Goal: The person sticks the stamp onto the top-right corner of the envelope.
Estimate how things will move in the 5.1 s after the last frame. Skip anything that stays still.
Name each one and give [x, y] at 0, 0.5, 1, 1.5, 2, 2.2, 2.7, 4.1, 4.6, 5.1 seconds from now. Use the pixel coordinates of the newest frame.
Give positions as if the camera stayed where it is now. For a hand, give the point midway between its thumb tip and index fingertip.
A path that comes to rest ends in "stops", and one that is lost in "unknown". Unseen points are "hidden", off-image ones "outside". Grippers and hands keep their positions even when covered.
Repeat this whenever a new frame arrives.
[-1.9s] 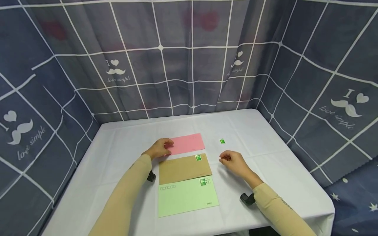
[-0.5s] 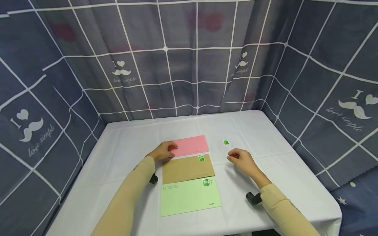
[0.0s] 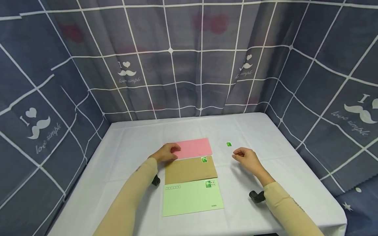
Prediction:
right hand: [233, 156] [234, 149] [233, 144] [233, 143] [230, 144] [229, 144] [229, 145] [231, 142] [230, 140] [226, 139]

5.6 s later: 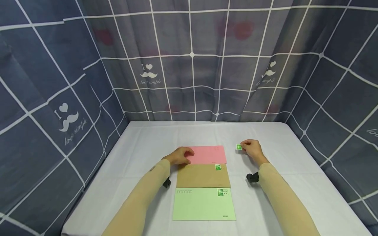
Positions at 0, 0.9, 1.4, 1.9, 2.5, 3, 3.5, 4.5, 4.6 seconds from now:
small green postage stamp: [239, 147] [231, 148] [227, 148] [222, 147] [217, 147] [215, 148] stops
right hand: [242, 145] [233, 146] [229, 146] [224, 145] [219, 145] [217, 146] stops

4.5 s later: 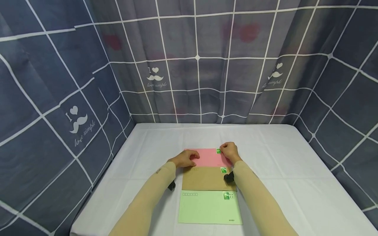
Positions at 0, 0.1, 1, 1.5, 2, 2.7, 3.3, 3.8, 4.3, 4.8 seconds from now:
right hand: [220, 149] [220, 149] [220, 150] [222, 149] [221, 149] [216, 156] stops

